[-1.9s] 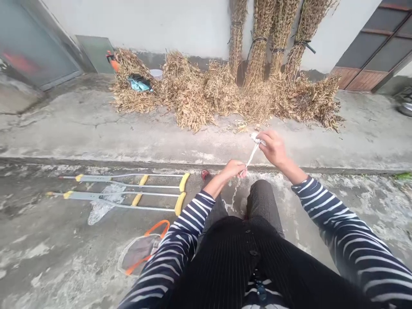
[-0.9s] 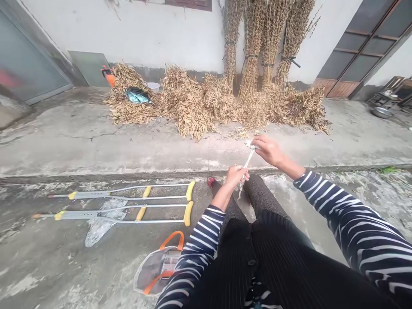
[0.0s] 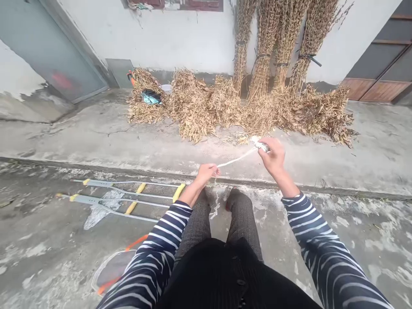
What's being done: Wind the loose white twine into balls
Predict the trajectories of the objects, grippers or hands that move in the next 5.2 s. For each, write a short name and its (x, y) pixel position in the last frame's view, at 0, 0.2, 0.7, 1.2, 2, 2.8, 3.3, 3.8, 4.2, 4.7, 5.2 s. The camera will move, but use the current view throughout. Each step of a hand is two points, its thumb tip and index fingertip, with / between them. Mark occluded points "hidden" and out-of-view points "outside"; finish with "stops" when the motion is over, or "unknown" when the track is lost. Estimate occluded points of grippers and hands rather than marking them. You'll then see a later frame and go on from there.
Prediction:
white twine ball with loose tail: (259, 143) (260, 141) (233, 155) (231, 166) (228, 176) (231, 184) (234, 176) (239, 165) (247, 156) (236, 166) (243, 157)
left hand: (217, 170)/(219, 172) (222, 176)/(224, 177) (236, 162)/(236, 167) (228, 174)/(230, 177) (219, 169)/(222, 172) (227, 169)/(231, 167) (236, 184)/(235, 188) (224, 184)/(226, 189) (215, 186)/(218, 178) (233, 175)/(236, 177) (233, 181)/(236, 181)
right hand: (261, 147)/(257, 143) (261, 145)/(258, 141) (237, 156)/(234, 154) (237, 167)/(230, 166) (237, 180)/(231, 176) (234, 190)/(235, 180) (234, 182)/(237, 172) (238, 172)/(240, 162) (242, 162)/(243, 155) (235, 170)/(238, 162) (241, 165)/(245, 155)

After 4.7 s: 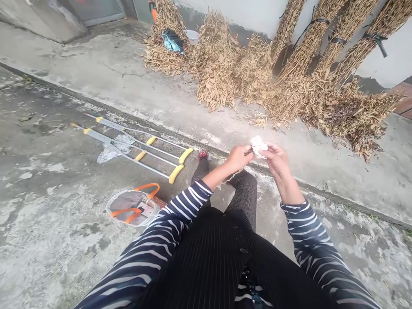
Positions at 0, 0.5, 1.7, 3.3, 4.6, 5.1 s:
white twine ball with loose tail: (258, 147) (268, 140) (250, 160) (397, 145) (354, 121) (328, 148)
left hand: (252, 155)/(253, 157) (248, 161)/(251, 162) (241, 148)/(241, 147) (225, 140)/(225, 146) (229, 172)/(223, 176) (238, 93)/(238, 104)
right hand: (258, 151)/(262, 143) (266, 147)/(272, 139) (248, 169)/(252, 157) (394, 148)/outside (336, 132)/(357, 119) (318, 154)/(329, 145)

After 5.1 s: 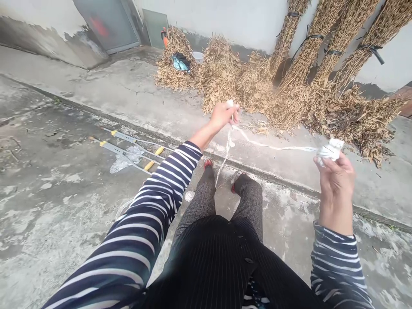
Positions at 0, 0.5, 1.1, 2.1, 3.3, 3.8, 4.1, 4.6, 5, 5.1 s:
white twine ball with loose tail: (330, 152) (326, 158) (275, 148) (298, 144) (271, 146) (270, 152) (256, 164) (255, 161) (264, 150) (269, 145)
left hand: (241, 104)/(241, 114) (231, 148)/(229, 148) (265, 160)/(265, 165) unknown
right hand: (321, 158)/(332, 149) (318, 163)/(327, 158) (273, 156)/(280, 147) (293, 149)/(303, 140) (268, 152)/(273, 145) (271, 155)/(268, 150) (264, 170)/(257, 159) (257, 167)/(256, 160) (265, 152)/(267, 147) (270, 149)/(271, 144)

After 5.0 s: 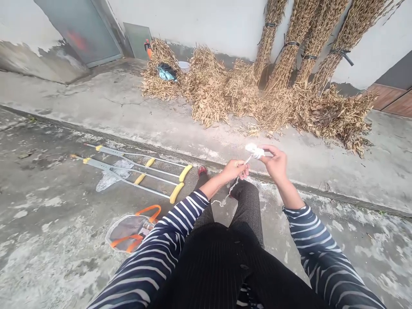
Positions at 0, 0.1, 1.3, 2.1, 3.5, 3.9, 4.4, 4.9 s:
white twine ball with loose tail: (255, 152) (260, 146) (250, 158) (290, 129) (243, 176) (248, 163) (256, 156) (278, 138)
left hand: (250, 167)/(249, 170) (249, 169)/(249, 173) (252, 163)/(251, 163) (233, 175)/(233, 171) (241, 156)/(237, 161) (247, 167)/(250, 161) (240, 169)/(241, 172) (234, 171)/(234, 165)
right hand: (257, 153)/(258, 148) (261, 150)/(261, 145) (252, 163)/(255, 154) (284, 137)/(292, 124) (249, 180)/(246, 164) (247, 169)/(249, 159) (254, 161)/(258, 153) (276, 147)/(280, 134)

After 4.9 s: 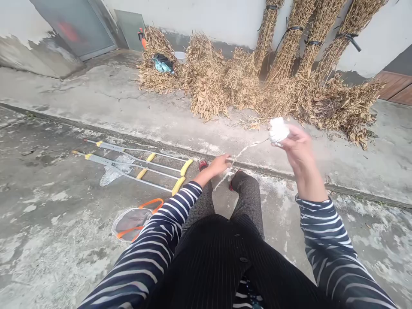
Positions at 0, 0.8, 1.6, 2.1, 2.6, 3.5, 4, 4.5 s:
white twine ball with loose tail: (278, 130) (252, 156) (249, 158) (297, 131) (260, 143) (247, 171) (253, 154) (257, 160)
left hand: (234, 165)/(234, 159) (244, 157)/(242, 165) (251, 166)/(252, 162) (236, 174)/(231, 178) (251, 156)/(252, 146) (245, 157)/(240, 163) (247, 160)/(251, 157) (241, 146)/(240, 151)
right hand: (276, 139)/(281, 126) (259, 160)/(252, 153) (249, 164)/(252, 155) (292, 136)/(301, 129) (261, 149)/(265, 140) (250, 176)/(248, 158) (252, 161)/(253, 147) (263, 159)/(257, 157)

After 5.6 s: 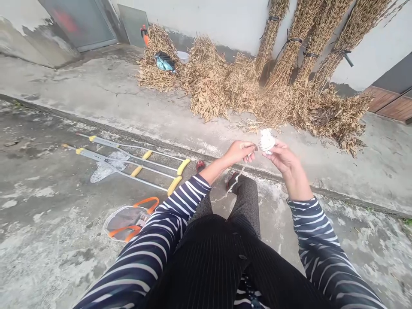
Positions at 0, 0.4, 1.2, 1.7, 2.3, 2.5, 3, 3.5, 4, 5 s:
white twine ball with loose tail: (267, 142) (291, 133) (267, 143) (277, 142) (267, 147) (266, 146) (263, 147) (274, 142) (258, 149) (265, 150)
left hand: (257, 150)/(257, 153) (238, 165)/(238, 167) (248, 157)/(250, 159) unknown
right hand: (264, 149)/(265, 140) (288, 140)/(290, 128) (263, 151)/(267, 144) (272, 148)/(275, 137) (264, 154)/(264, 142) (264, 153)/(264, 143) (260, 154)/(264, 148) (270, 149)/(275, 142) (256, 154)/(260, 148) (266, 155)/(266, 148)

